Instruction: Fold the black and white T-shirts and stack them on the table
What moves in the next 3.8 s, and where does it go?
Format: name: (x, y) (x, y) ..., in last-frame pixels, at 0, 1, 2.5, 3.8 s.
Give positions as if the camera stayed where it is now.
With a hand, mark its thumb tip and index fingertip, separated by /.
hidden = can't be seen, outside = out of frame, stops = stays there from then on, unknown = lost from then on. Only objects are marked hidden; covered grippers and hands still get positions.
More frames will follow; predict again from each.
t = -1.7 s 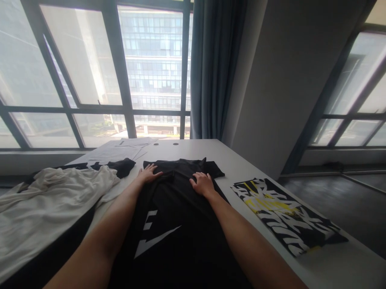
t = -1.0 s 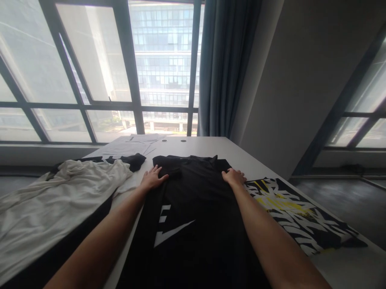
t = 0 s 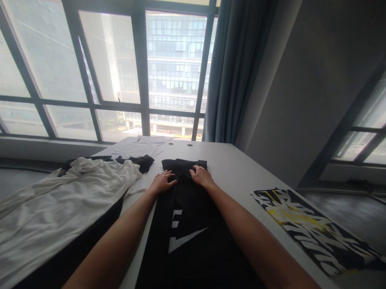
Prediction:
black T-shirt with white logo: (190, 215) (186, 215) (197, 193) (203, 201)
left hand: (177, 181)/(175, 175) (181, 185)/(178, 176) (180, 192)/(175, 190) (198, 207)/(194, 205)
right hand: (190, 171)/(192, 167) (195, 175)/(201, 170) (226, 194)/(231, 187) (210, 213)/(211, 214)

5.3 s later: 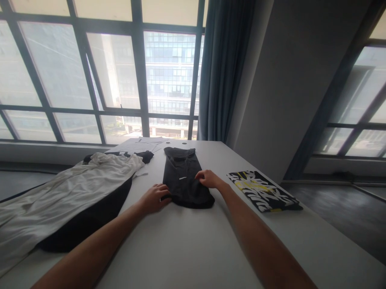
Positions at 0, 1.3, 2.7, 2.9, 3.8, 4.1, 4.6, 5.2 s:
black T-shirt with white logo: (185, 178) (180, 171) (180, 179) (180, 181) (179, 182) (179, 179) stops
left hand: (172, 200)/(173, 198) (168, 195)/(166, 184) (163, 177)/(163, 178) (166, 170)/(165, 176) (161, 187)/(163, 172) (161, 167)/(162, 160) (163, 177)/(161, 167) (163, 181)/(160, 167)
right hand: (201, 181)/(194, 181) (197, 168)/(198, 174) (197, 169)/(194, 170) (197, 167)/(196, 170) (200, 183)/(195, 174) (199, 173)/(199, 170) (195, 179)/(195, 170) (200, 181)/(199, 168)

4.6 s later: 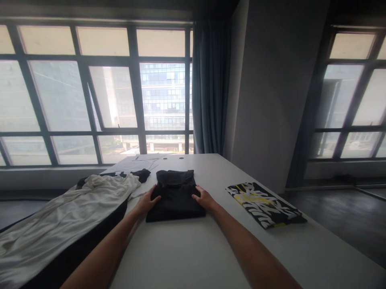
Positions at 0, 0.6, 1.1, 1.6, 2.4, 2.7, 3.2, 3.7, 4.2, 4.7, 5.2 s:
black T-shirt with white logo: (176, 197) (176, 196) (175, 195) (175, 196) (177, 195) (177, 194) (180, 204) (179, 204) (178, 195) (178, 194) (181, 198)
left hand: (159, 197)/(157, 185) (160, 200)/(157, 185) (173, 207)/(175, 200) (165, 202)/(161, 195) (165, 203)/(158, 195) (167, 204)/(163, 192) (174, 213)/(173, 201) (175, 216)/(175, 199) (170, 209)/(171, 208) (157, 221)/(161, 209) (157, 184)/(158, 183)
right hand: (193, 196)/(193, 186) (199, 197)/(196, 184) (187, 202)/(185, 195) (187, 202)/(188, 194) (190, 201)/(193, 193) (190, 202)/(193, 194) (185, 203)/(187, 195) (186, 202)/(190, 193) (182, 198)/(184, 198) (200, 199)/(197, 197) (200, 178)/(199, 174)

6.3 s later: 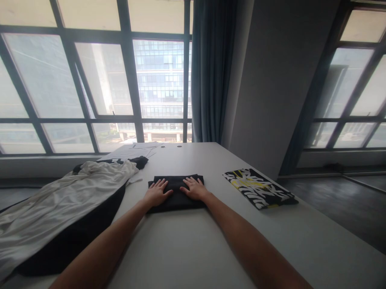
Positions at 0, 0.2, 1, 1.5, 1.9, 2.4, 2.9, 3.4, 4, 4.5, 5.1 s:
black T-shirt with white logo: (177, 193) (177, 193) (174, 190) (174, 187) (177, 187) (174, 184) (190, 169) (213, 160) (220, 160) stops
left hand: (172, 191)/(168, 182) (170, 188)/(163, 181) (164, 185)/(158, 180) (184, 197)/(182, 188) (169, 190)/(167, 183) (162, 185)/(153, 179) (169, 193)/(166, 187) stops
right hand: (180, 187)/(183, 180) (186, 184)/(189, 178) (179, 189)/(182, 181) (181, 187)/(184, 180) (182, 185)/(187, 179) (172, 199)/(170, 190) (184, 178)/(187, 173) (203, 163)/(208, 161) (209, 160)/(212, 159) (200, 170)/(202, 172) (220, 170)/(220, 168)

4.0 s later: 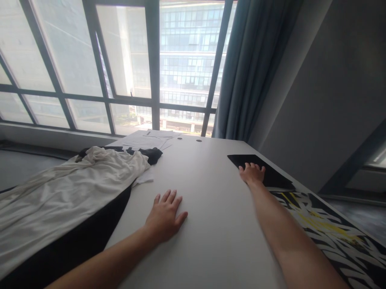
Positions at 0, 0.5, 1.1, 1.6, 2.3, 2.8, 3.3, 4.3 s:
black T-shirt with white logo: (259, 171) (261, 172) (261, 171) (274, 176) (316, 211) (314, 190) (349, 238) (376, 242)
right hand: (239, 166)/(243, 164) (229, 179)/(229, 182) (256, 183)/(255, 181) (297, 170)/(289, 175) (343, 223)/(319, 203) (341, 176)/(319, 172) (347, 235)/(331, 230) (257, 200)/(260, 188)

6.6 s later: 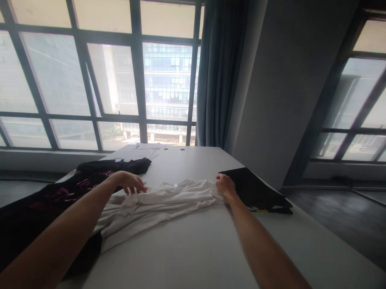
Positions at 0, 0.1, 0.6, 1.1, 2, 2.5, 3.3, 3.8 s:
white T-shirt: (157, 205) (157, 206) (162, 203) (167, 194) (175, 199) (175, 183) (178, 183) (185, 196)
left hand: (145, 192)/(144, 192) (151, 190)/(146, 190) (150, 182)/(150, 179) (144, 159)/(145, 160) unknown
right hand: (219, 180)/(216, 180) (212, 181)/(211, 181) (217, 179)/(215, 177) (225, 170)/(225, 168) (237, 157)/(240, 165) (204, 156)/(208, 145) (207, 197)/(205, 187) (215, 203)/(214, 196)

